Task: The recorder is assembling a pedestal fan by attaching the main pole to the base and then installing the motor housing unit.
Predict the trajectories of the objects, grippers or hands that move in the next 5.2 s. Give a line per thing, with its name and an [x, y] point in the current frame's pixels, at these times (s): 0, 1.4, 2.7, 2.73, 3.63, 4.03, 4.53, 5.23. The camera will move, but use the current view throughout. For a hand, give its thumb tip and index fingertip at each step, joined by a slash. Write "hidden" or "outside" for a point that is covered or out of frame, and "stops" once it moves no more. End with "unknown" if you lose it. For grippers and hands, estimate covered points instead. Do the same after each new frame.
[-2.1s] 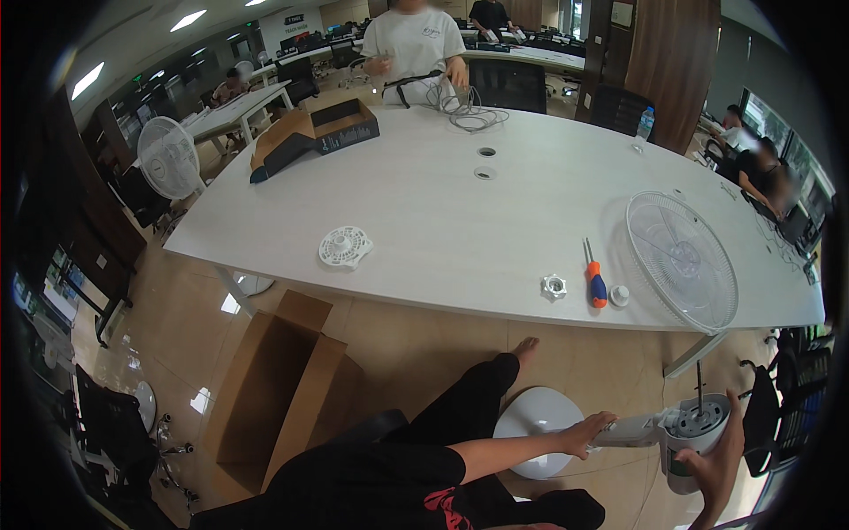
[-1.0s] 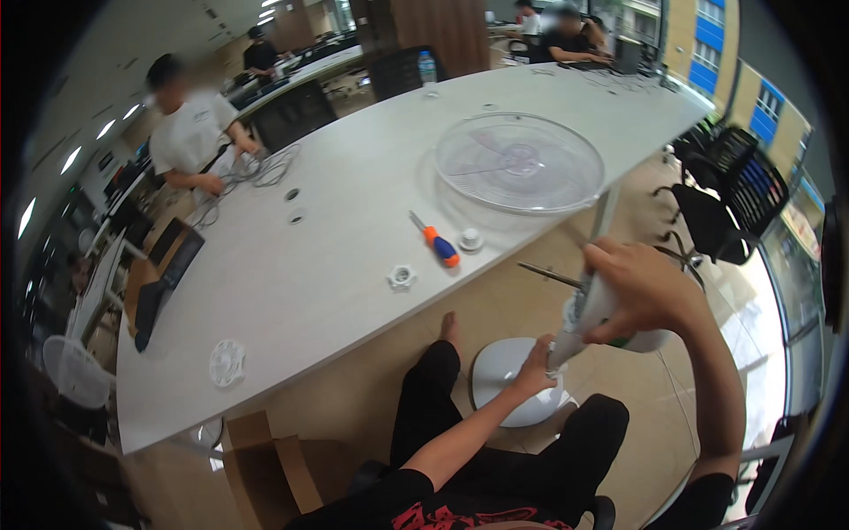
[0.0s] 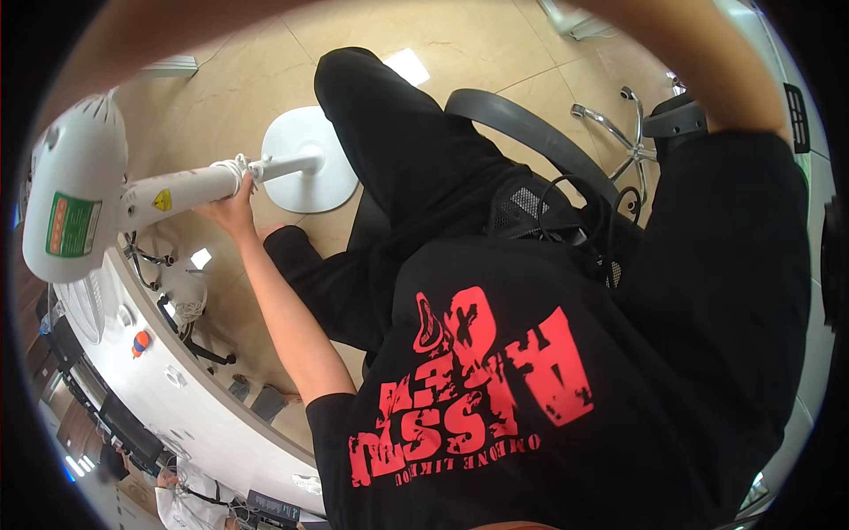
white pedestal fan body with motor housing: [106, 199] [212, 134] [201, 123] [201, 123] [201, 110] [196, 96] [197, 96] [192, 90]
left hand: [250, 170]/[194, 178] [266, 178]/[220, 178] [261, 175]/[213, 183] [262, 174]/[213, 182] [261, 172]/[213, 180] stops
right hand: [114, 118]/[93, 73] [267, 151]/[259, 152] [264, 151]/[255, 150] [265, 151]/[256, 149] [273, 144]/[256, 139] [269, 143]/[259, 144] [271, 143]/[262, 143] [270, 138]/[266, 143]

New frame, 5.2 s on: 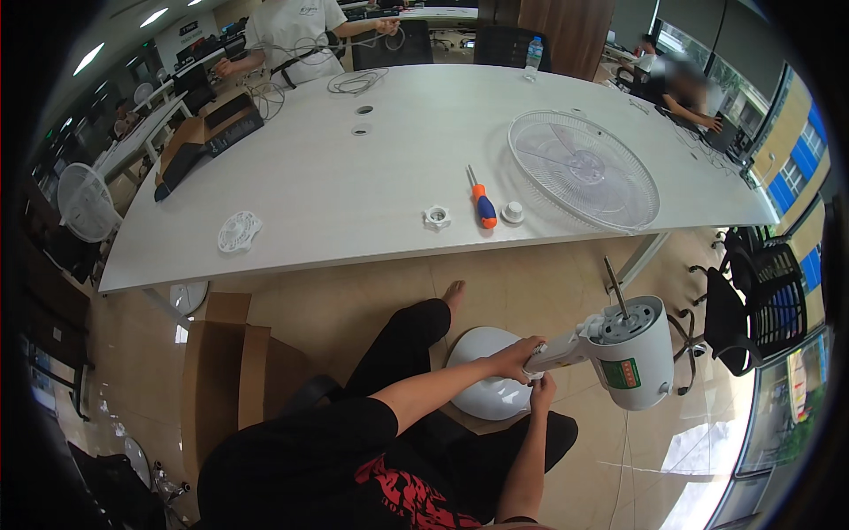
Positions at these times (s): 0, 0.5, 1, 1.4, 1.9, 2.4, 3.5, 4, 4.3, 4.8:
white pedestal fan body with motor housing: [609, 348] [612, 346] [588, 347] [582, 343] [592, 345] [602, 348] [583, 342] [591, 347] stops

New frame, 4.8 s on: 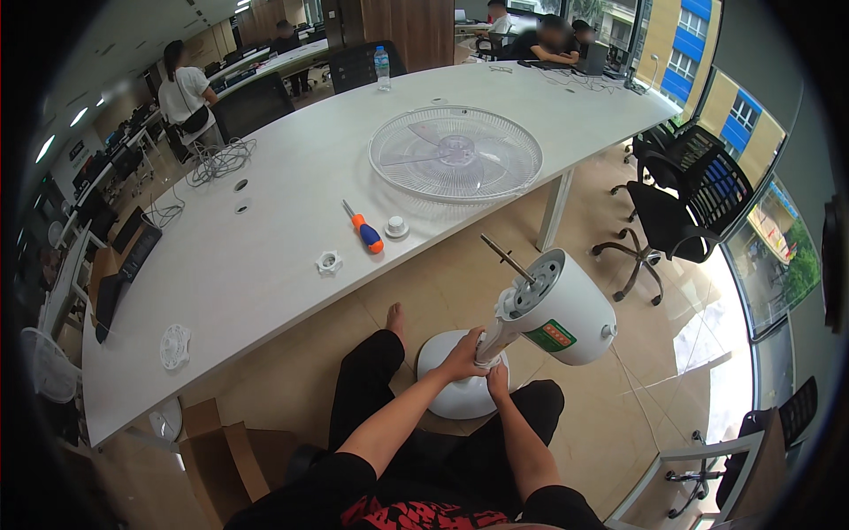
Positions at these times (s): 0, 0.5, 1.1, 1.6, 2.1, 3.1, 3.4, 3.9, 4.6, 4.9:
white pedestal fan body with motor housing: [536, 314] [532, 312] [537, 310] [545, 310] [557, 309] [572, 294] [566, 296] [460, 268] [419, 254] [420, 251]
left hand: [486, 371]/[484, 327] [486, 373]/[484, 328] [486, 371]/[484, 326] [488, 371]/[487, 327] [490, 372]/[490, 328] [492, 372]/[494, 325] [493, 372]/[493, 325] [480, 370]/[485, 352] [468, 365]/[474, 344] [470, 365]/[476, 342]

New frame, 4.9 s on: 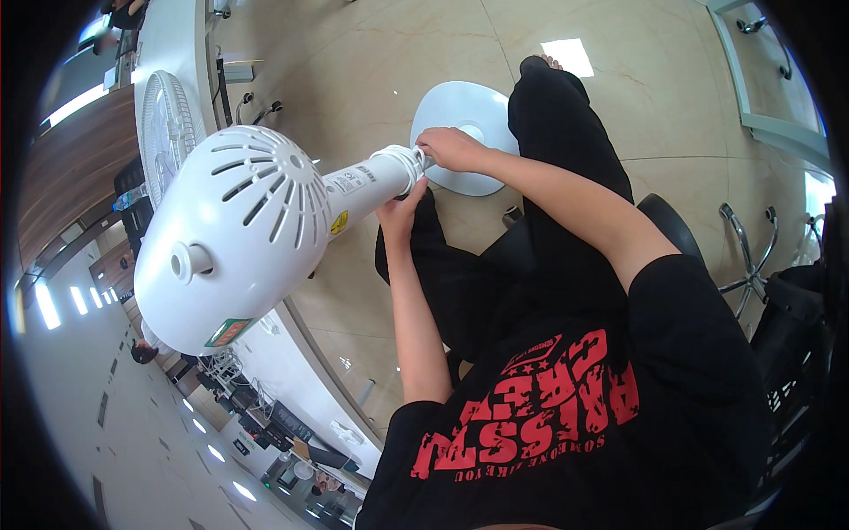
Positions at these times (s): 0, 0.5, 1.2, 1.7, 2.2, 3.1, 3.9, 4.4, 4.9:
white pedestal fan body with motor housing: [263, 225] [262, 232] [265, 231] [267, 231] [282, 225] [393, 55] [365, 23] [370, 24] [376, 19]
left hand: [421, 180]/[395, 160] [423, 182]/[384, 157] [423, 182]/[383, 159] [425, 182]/[384, 158] [425, 184]/[395, 162] [440, 164]/[380, 143] [439, 161]/[377, 136] [440, 162]/[377, 135] [446, 156]/[379, 133]
right hand: [421, 150]/[418, 148] [424, 155]/[420, 152] [421, 149]/[427, 154] [422, 154]/[424, 153] [425, 152]/[429, 153] [440, 126]/[439, 133] [441, 118]/[443, 122] [444, 124]/[444, 128] [452, 115]/[442, 106]

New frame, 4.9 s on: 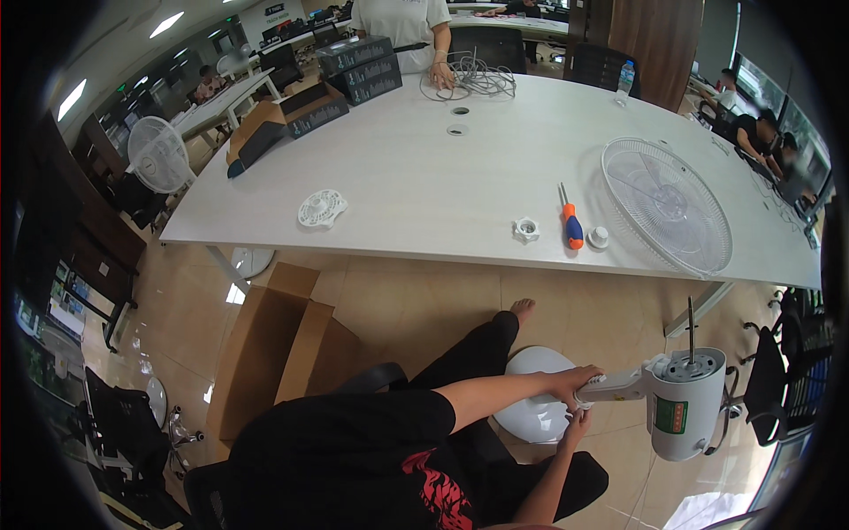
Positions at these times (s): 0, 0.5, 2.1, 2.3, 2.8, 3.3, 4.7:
white pedestal fan body with motor housing: [667, 394] [654, 387] [658, 391] [672, 396] [677, 391] [636, 399] [657, 372]
left hand: [572, 414]/[605, 375] [571, 409]/[604, 372] [571, 411]/[602, 375] [572, 411]/[605, 377] [576, 414]/[607, 377] [567, 411]/[594, 373] [589, 408]/[588, 369]
right hand: [580, 409]/[585, 400] [577, 404]/[586, 396] [576, 408]/[575, 401] [586, 421]/[584, 416] [588, 409]/[594, 401] [569, 407]/[578, 400] [683, 393]/[724, 355]

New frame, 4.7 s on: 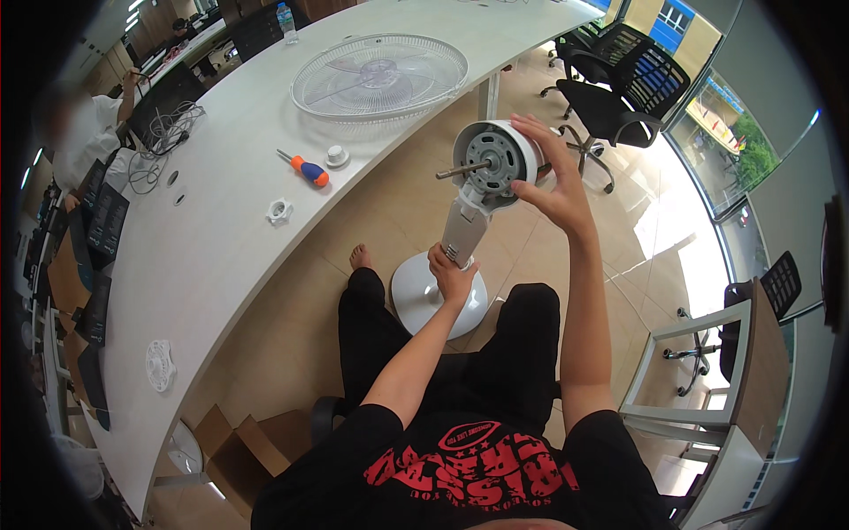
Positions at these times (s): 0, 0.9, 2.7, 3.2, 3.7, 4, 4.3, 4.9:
white pedestal fan body with motor housing: [480, 192] [491, 174] [485, 187] stops
left hand: [475, 264]/[441, 243] [481, 241]/[464, 211] unknown
right hand: [513, 184]/[517, 126] [539, 133]/[519, 97] unknown

